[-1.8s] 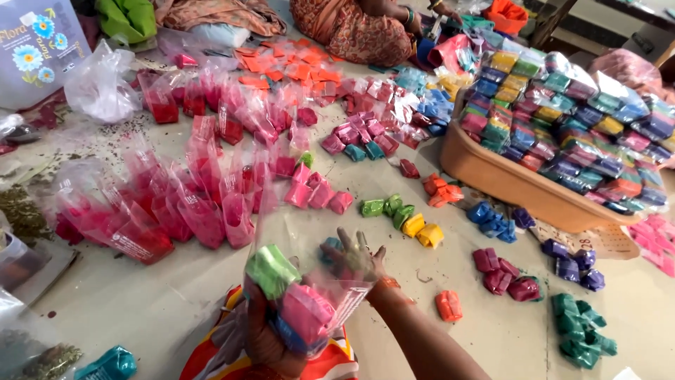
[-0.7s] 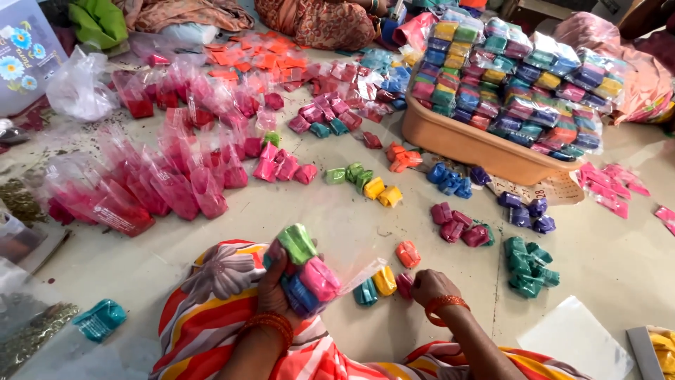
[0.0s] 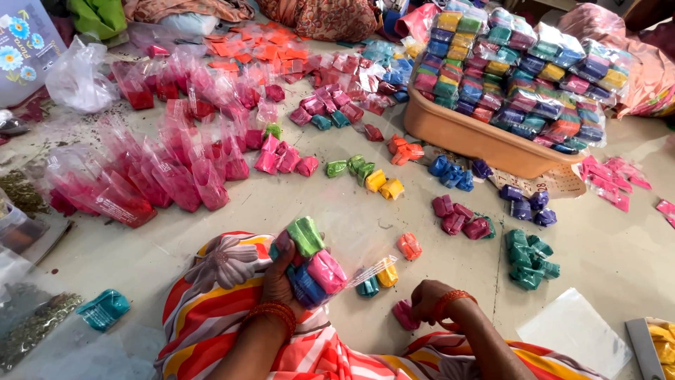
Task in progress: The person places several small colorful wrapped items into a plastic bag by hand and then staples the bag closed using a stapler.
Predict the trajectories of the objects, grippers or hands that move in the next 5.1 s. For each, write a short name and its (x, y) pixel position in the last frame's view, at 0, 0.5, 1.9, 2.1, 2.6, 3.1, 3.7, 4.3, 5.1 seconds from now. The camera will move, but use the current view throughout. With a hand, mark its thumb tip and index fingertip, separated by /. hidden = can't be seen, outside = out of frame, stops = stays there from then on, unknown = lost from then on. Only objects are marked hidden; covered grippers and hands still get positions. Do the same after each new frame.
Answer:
clear plastic bag of colorful packets: (314, 264) (315, 263) (326, 274) (326, 276) (327, 273) (330, 280) (333, 287) (323, 265) (324, 274)
dark magenta wrapped packet: (405, 315) (388, 318) (426, 225) (387, 248) (409, 213) (367, 290) (325, 255) (317, 237) (332, 245)
teal wrapped packet: (366, 283) (366, 283) (366, 283) (366, 283) (366, 283) hidden hidden hidden (335, 284)
yellow wrapped packet: (387, 273) (387, 275) (420, 274) stops
left hand: (288, 244)/(304, 233) (290, 243)/(306, 232) (297, 253)/(315, 244) (300, 255)/(316, 248) (298, 253)/(316, 243) (306, 257)/(325, 245) (316, 267)/(340, 264) (285, 252)/(311, 242) (295, 257)/(313, 243)
right hand: (416, 316)/(420, 319) (385, 277)/(392, 272) (442, 233)/(438, 233) (404, 248)/(404, 253) (431, 225)/(425, 225) (382, 282)/(392, 287) (331, 245)/(341, 254) (374, 279)/(385, 280) (358, 264)/(372, 269)

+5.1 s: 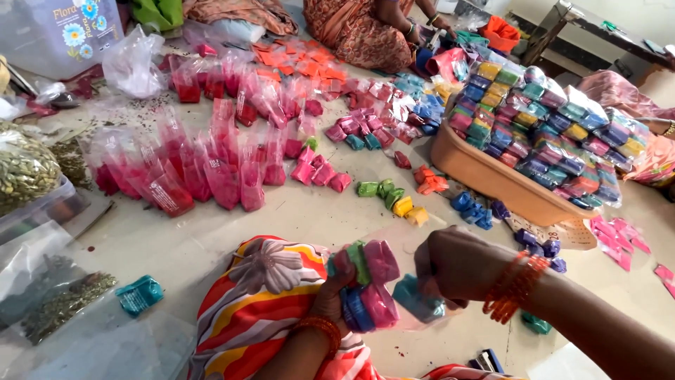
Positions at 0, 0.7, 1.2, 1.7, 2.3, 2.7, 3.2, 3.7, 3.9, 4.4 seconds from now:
clear plastic bag of colorful packets: (371, 287) (371, 295) (380, 301) (375, 284) (380, 286) (379, 289) (375, 295) (363, 275) (366, 280) (372, 282)
dark magenta wrapped packet: (381, 261) (378, 265) (376, 271) (371, 254) (377, 259) (379, 262) (366, 270) (348, 252) (349, 257) (360, 260)
teal wrapped packet: (418, 299) (395, 306) (401, 313) (392, 294) (395, 303) (396, 302) (396, 310) (377, 290) (380, 297) (388, 299)
orange wrapped packet: (436, 268) (436, 268) (436, 268) (436, 268) (431, 269) (462, 257) (381, 261) (367, 239) (369, 247) (382, 250)
yellow wrapped packet: (448, 301) (448, 301) (448, 301) (448, 301) (448, 301) (448, 301) (448, 301) (448, 301) (446, 309) (439, 249)
left hand: (348, 267)/(360, 255) (354, 273)/(372, 266) (364, 283)/(380, 277) (350, 269)/(367, 265) (355, 270)/(371, 265) (357, 273)/(372, 268) (351, 277)/(374, 274) (333, 261)/(359, 258) (333, 262)/(359, 255) (343, 267)/(368, 260)
right hand: (425, 283)/(437, 289) (396, 301)/(409, 287) (388, 267)/(384, 260) (477, 220)/(470, 224) (441, 279)/(439, 274) (484, 248)/(481, 251) (401, 256)/(404, 252) (453, 259)/(460, 259) (447, 311)/(453, 308) (472, 253)/(469, 251)

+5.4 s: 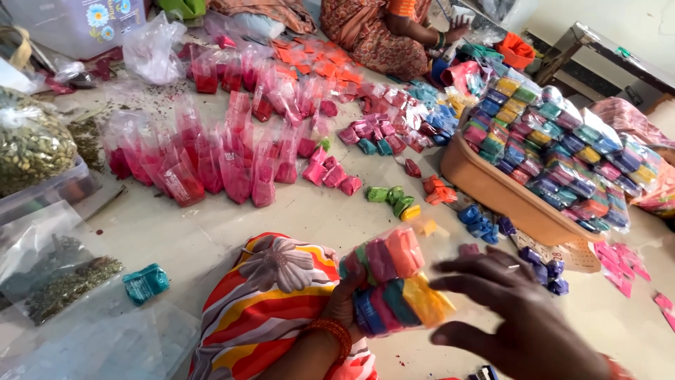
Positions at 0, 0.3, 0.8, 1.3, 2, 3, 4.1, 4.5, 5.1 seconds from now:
clear plastic bag of colorful packets: (392, 283) (426, 291) (448, 322) (437, 329) (433, 330) (427, 335) (436, 342) (431, 344) (428, 342)
dark magenta wrapped packet: (381, 260) (415, 271) hidden hidden hidden hidden hidden hidden hidden
teal wrapped packet: (401, 302) (447, 306) hidden hidden hidden hidden hidden hidden hidden
orange wrapped packet: (404, 251) (434, 253) (432, 304) (419, 315) (411, 316) (416, 323) (421, 334) (418, 335) (413, 335)
yellow wrapped packet: (426, 300) (474, 291) (479, 320) (460, 333) (454, 331) hidden (456, 343) (447, 353) (454, 352)
left hand: (359, 270)/(384, 265) (379, 279)/(394, 259) (427, 339)/(429, 300) (429, 342)/(423, 308) (417, 345)/(416, 310) (416, 348)/(417, 312) (429, 359)/(429, 327) (425, 362)/(429, 331) (426, 364)/(428, 323)
right hand: (445, 323)/(440, 293) (495, 290)/(492, 286) (495, 332)/(489, 335) (476, 343)/(490, 312) (435, 349)/(442, 324) (441, 321)/(436, 311) (460, 342)/(457, 335) (446, 349)/(445, 344) (427, 337)/(419, 327)

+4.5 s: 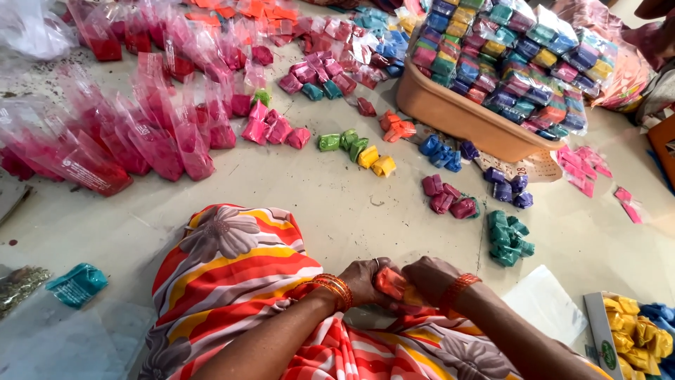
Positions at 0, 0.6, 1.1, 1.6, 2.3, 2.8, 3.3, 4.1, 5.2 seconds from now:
clear plastic bag of colorful packets: (401, 289) (397, 288) (408, 292) (411, 302) (421, 325) (425, 338) (404, 341) (402, 325) (393, 311)
orange wrapped packet: (389, 282) (383, 284) (391, 285) (393, 299) (402, 319) (404, 342) (385, 335) (381, 317) (379, 297)
yellow wrapped packet: (413, 297) (419, 294) (423, 292) (426, 301) (437, 329) (434, 337) (414, 344) (414, 330) (399, 319)
left hand: (394, 309)/(397, 278) (395, 310)/(395, 270) (395, 312)/(398, 280) (400, 324)/(402, 279) (390, 311)/(404, 302) (386, 351)/(402, 351) (383, 340)/(392, 323) (386, 287)/(384, 278) (405, 304)/(382, 283)
right hand: (416, 290)/(415, 286) (395, 284)/(386, 277) (431, 279)/(423, 266) (459, 309)/(455, 309) (461, 368)/(466, 367) (474, 273)/(434, 277) (381, 311)/(371, 320) (450, 308)/(418, 303) (410, 300)/(418, 283)

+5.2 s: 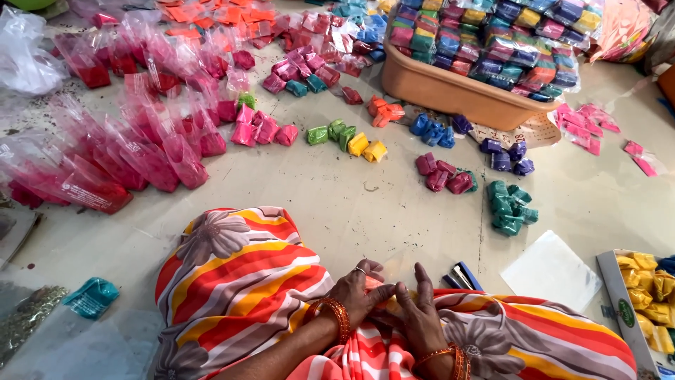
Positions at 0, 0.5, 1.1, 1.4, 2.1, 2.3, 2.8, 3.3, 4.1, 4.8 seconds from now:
clear plastic bag of colorful packets: (388, 296) (390, 299) (397, 301) (397, 301) (396, 306) (396, 305) (397, 304) (398, 303) (387, 292) (380, 279)
orange wrapped packet: (373, 283) (376, 289) (380, 297) (383, 301) (383, 304) (383, 304) hidden hidden (374, 286) (370, 268)
yellow wrapped packet: (394, 302) (398, 300) (406, 299) (407, 300) (406, 305) (406, 303) (405, 301) (407, 300) (399, 285) (395, 268)
left hand: (396, 287)/(376, 269) (397, 275)/(397, 277) (398, 276)/(399, 277) (397, 274)/(399, 276) (399, 278)/(398, 280) (399, 278)/(398, 279) (399, 278)/(398, 280) (400, 281)/(399, 280) (392, 261)/(387, 263) (383, 251)/(380, 248)
right hand: (404, 283)/(414, 265) (400, 283)/(418, 262) (398, 345)/(405, 299) (402, 333)/(401, 320) (410, 341)/(402, 327) (412, 344)/(408, 325) (405, 336)/(411, 306) (406, 328)/(404, 313) (398, 254)/(399, 254) (394, 252)/(394, 253)

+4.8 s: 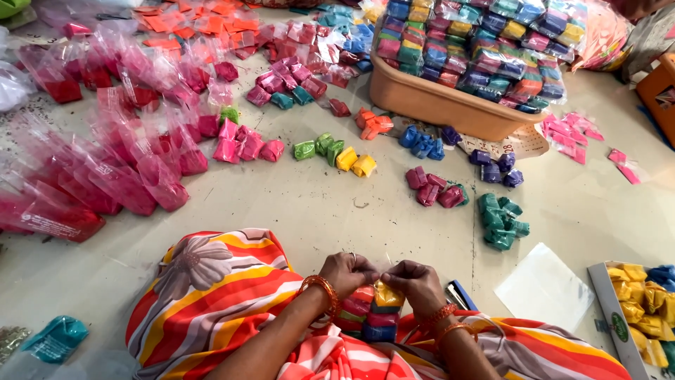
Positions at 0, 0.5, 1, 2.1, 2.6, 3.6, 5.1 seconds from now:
clear plastic bag of colorful packets: (372, 306) (372, 310) (379, 287) (378, 315) (380, 322) (388, 331) (376, 312)
teal wrapped packet: (385, 309) (383, 310) (401, 284) hidden hidden hidden (390, 320)
orange wrapped packet: (362, 293) (361, 294) (346, 277) (358, 303) (362, 313) hidden (363, 301)
yellow wrapped packet: (388, 293) (385, 293) (377, 278) (394, 298) (397, 306) (402, 312) (391, 304)
left hand: (375, 276)/(372, 273) (372, 271)/(370, 271) (348, 255)/(349, 255) (366, 266)/(369, 274) (372, 278)/(375, 282) (379, 288)/(380, 287) (374, 279)/(380, 274)
right hand: (386, 276)/(386, 276) (383, 275)/(385, 275) (437, 256)/(411, 259) (382, 324)/(390, 291) (392, 318)/(395, 290) (387, 327)/(396, 296) (396, 284)/(394, 278)

